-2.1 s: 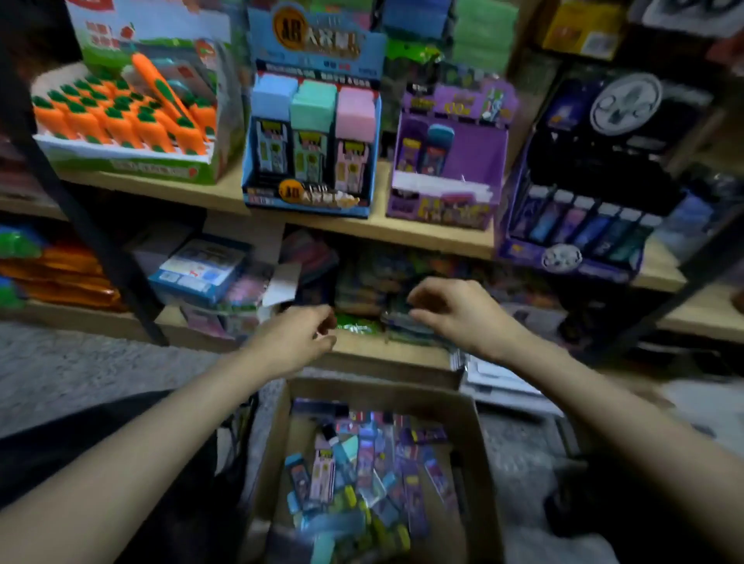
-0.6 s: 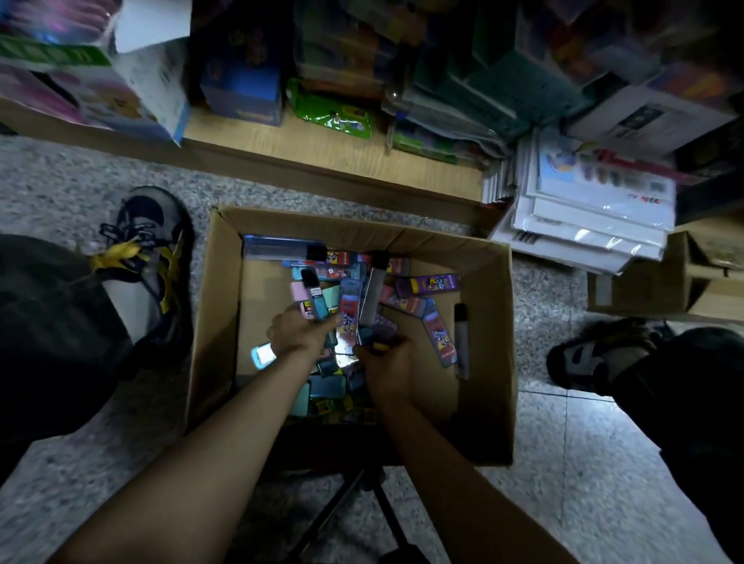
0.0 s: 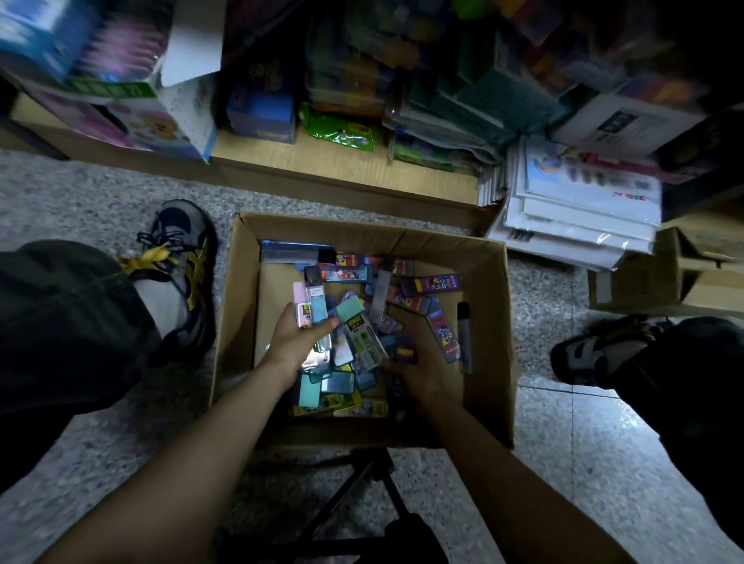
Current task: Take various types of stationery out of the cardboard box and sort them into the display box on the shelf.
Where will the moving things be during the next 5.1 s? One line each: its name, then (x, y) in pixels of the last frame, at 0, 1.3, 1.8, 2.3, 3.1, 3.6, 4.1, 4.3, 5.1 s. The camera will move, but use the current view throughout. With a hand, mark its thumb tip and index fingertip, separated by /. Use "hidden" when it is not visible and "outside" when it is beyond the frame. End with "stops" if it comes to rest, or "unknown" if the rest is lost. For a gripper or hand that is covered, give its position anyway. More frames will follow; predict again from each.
purple lead refill case with yellow label: hidden (555, 259) (656, 95) hidden outside hidden hidden hidden hidden
light blue lead refill case with red label: hidden (506, 243) (568, 78) outside outside outside hidden hidden outside
wide mint green lead refill case: (362, 333) (419, 234) outside hidden hidden hidden hidden hidden hidden
wide pink lead refill case: (302, 308) (400, 352) (563, 195) hidden hidden hidden hidden hidden hidden
light blue lead refill case with red label: hidden (408, 378) (507, 313) outside hidden hidden hidden hidden hidden
left hand: (336, 321)/(324, 307) (485, 246)/(467, 210) unknown
right hand: (384, 363)/(392, 351) (564, 242)/(543, 226) outside unknown

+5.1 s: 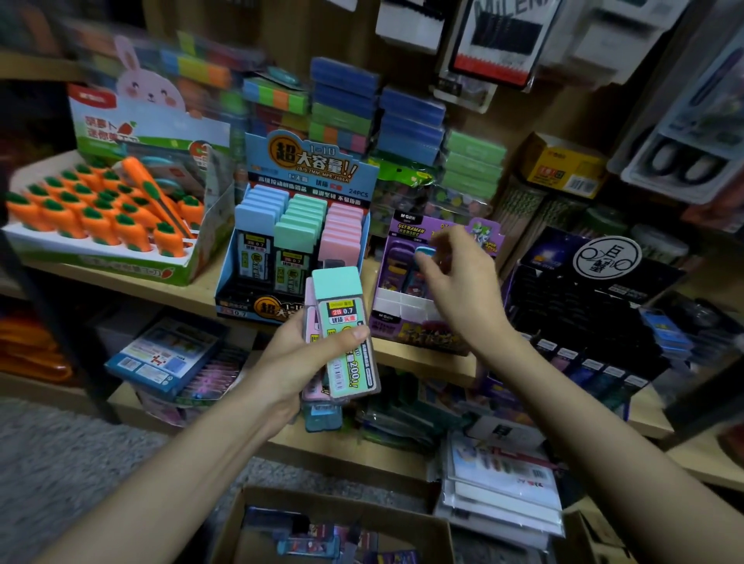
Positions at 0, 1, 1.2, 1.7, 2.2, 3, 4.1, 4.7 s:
wide mint green lead refill case: (346, 331) (302, 223) (290, 247) (288, 270) stops
slim teal lead tube with black cap: hidden (187, 303) (184, 301) (187, 298) (277, 326) (559, 351) (528, 358) hidden
wide pink lead refill case: (315, 345) (177, 323) (176, 322) (175, 317) (258, 340) (424, 377) (418, 397) (341, 267)
light blue lead refill case with red label: (323, 413) (216, 389) (212, 393) (206, 391) (259, 420) (407, 448) (380, 413) (231, 363)
left hand: (364, 335)/(359, 311) (193, 278)/(200, 275) (192, 280)/(200, 280) (196, 276)/(203, 271) (293, 318)/(295, 306) (449, 352)/(457, 355) (454, 388)/(442, 368) (243, 287)/(257, 310)
right hand: (416, 252)/(426, 250) (316, 206)/(330, 196) (294, 230)/(305, 215) (298, 248)/(305, 240) (291, 280)/(288, 283) (578, 334)/(591, 324) (453, 361)/(448, 353) (359, 237)/(360, 230)

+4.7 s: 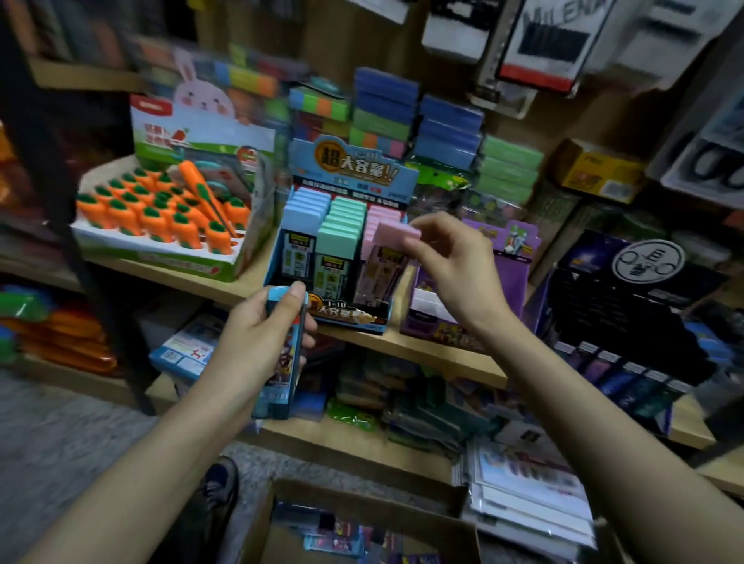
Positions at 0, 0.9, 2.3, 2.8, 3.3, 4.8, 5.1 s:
light blue lead refill case with red label: (280, 355) (341, 377) (457, 275) stops
gray lead refill case with red label: hidden hidden hidden hidden hidden (315, 535) outside
slim blue-purple lead tube with black cap: (303, 515) (303, 515) (303, 515) (303, 515) (303, 515) outside outside
left hand: (299, 281)/(310, 304) (347, 301)/(360, 318) (351, 332)/(353, 307) outside (309, 557)/(306, 517) (313, 553)/(308, 548) outside
right hand: (405, 237)/(405, 230) (359, 319)/(357, 317) (479, 272)/(479, 258) outside outside/(425, 561) outside outside

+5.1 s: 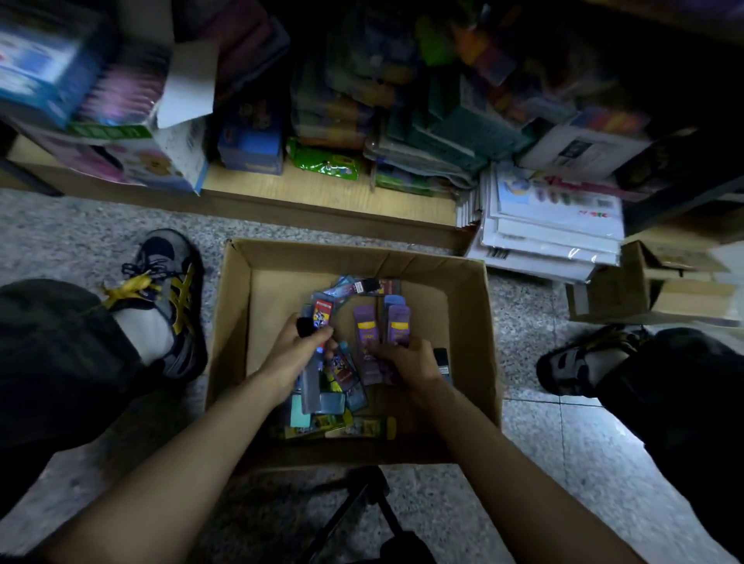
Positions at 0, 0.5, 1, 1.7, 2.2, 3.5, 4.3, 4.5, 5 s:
purple lead refill case with yellow label: (398, 331) (403, 358) (537, 316) hidden hidden hidden hidden hidden hidden
purple lead refill case with yellow label: (367, 343) (366, 354) (438, 295) outside outside hidden hidden hidden hidden
gray-blue lead refill case with blue cap: (394, 302) (404, 314) hidden hidden hidden hidden hidden hidden hidden
gray lead refill case with red label: (322, 317) (344, 298) (402, 176) hidden hidden hidden hidden hidden hidden
slim blue-purple lead tube with black cap: (309, 366) (340, 388) (397, 341) hidden hidden hidden hidden hidden hidden
left hand: (330, 325)/(325, 323) (379, 332)/(362, 309) (470, 257)/(441, 220) unknown
right hand: (368, 350)/(374, 343) (371, 368)/(361, 348) (513, 287)/(496, 264) unknown

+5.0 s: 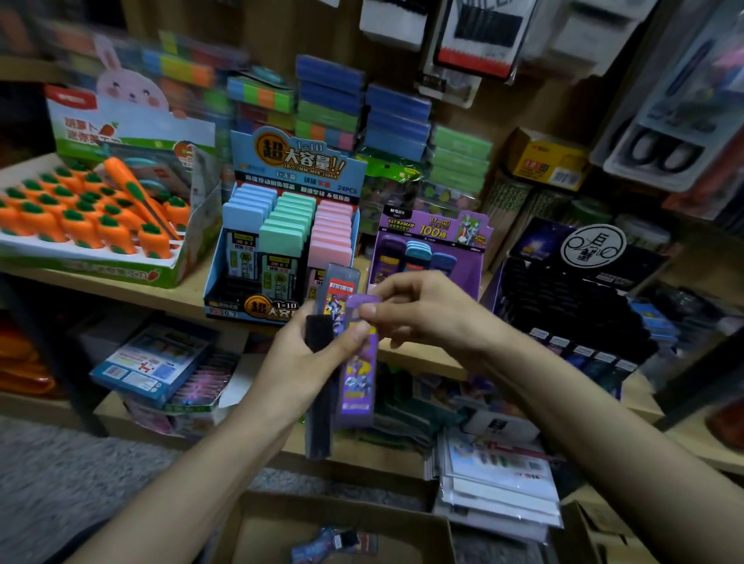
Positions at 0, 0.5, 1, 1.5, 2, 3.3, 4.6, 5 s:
purple lead refill case with yellow label: (359, 361) (397, 247) (390, 265) (386, 275) stops
gray lead refill case with red label: (338, 297) (310, 298) (312, 298) (313, 299) (360, 322) (454, 283) (443, 287) (443, 287)
gray-blue lead refill case with blue cap: hidden hidden hidden hidden hidden (334, 329) (397, 392) (404, 395)
slim blue-purple lead tube with black cap: (319, 387) (302, 382) (302, 383) (303, 383) (329, 407) (326, 387) (348, 432) (336, 475)
left hand: (363, 326)/(357, 305) (321, 303)/(324, 308) (322, 305)/(323, 308) (324, 306)/(326, 309) (369, 331)/(376, 329) (353, 311)/(359, 307) (388, 363)/(399, 360) (389, 361)/(396, 397)
right hand: (359, 312)/(366, 310) (410, 222)/(420, 209) (396, 239)/(404, 229) (391, 255)/(406, 237) (387, 314)/(384, 319) (470, 257)/(474, 252) (418, 369)/(412, 374) (435, 406)/(430, 389)

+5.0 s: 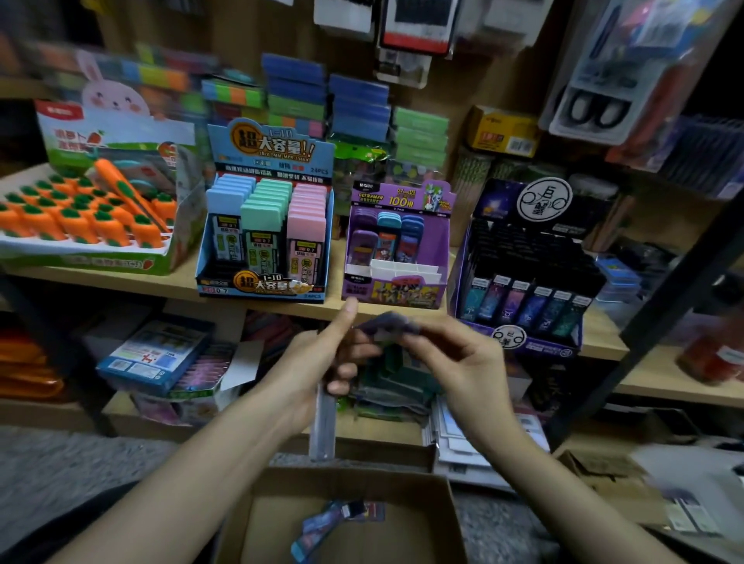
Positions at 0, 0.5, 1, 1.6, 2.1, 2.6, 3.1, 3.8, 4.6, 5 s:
gray-blue lead refill case with blue cap: (378, 333) (380, 343) (423, 221) (407, 240) stops
slim blue-purple lead tube with black cap: (324, 407) (327, 379) (337, 357) (316, 339) (389, 318) (490, 345) (508, 291) (497, 293) (496, 300) (496, 300)
black and purple zodiac display box: (527, 270) (527, 270) (527, 270) (527, 270) (527, 270) (527, 270) (527, 270) (527, 270) (530, 270) (550, 276)
left hand: (362, 305)/(374, 341) (382, 328)/(384, 329) (343, 292)/(345, 292) (337, 276)/(326, 274) (408, 303)/(407, 292) (506, 320)/(495, 300) (470, 323)/(461, 287) (486, 314)/(462, 279) (505, 234)/(482, 217) (420, 330)/(429, 331)
right hand: (404, 337)/(397, 320) (410, 306)/(405, 297) (436, 198)/(440, 189) (415, 222)/(426, 217) (414, 260)/(411, 268) (521, 288)/(520, 291) (527, 256)/(525, 251) (525, 257)/(521, 250) (573, 248)/(574, 235) (540, 334)/(534, 322)

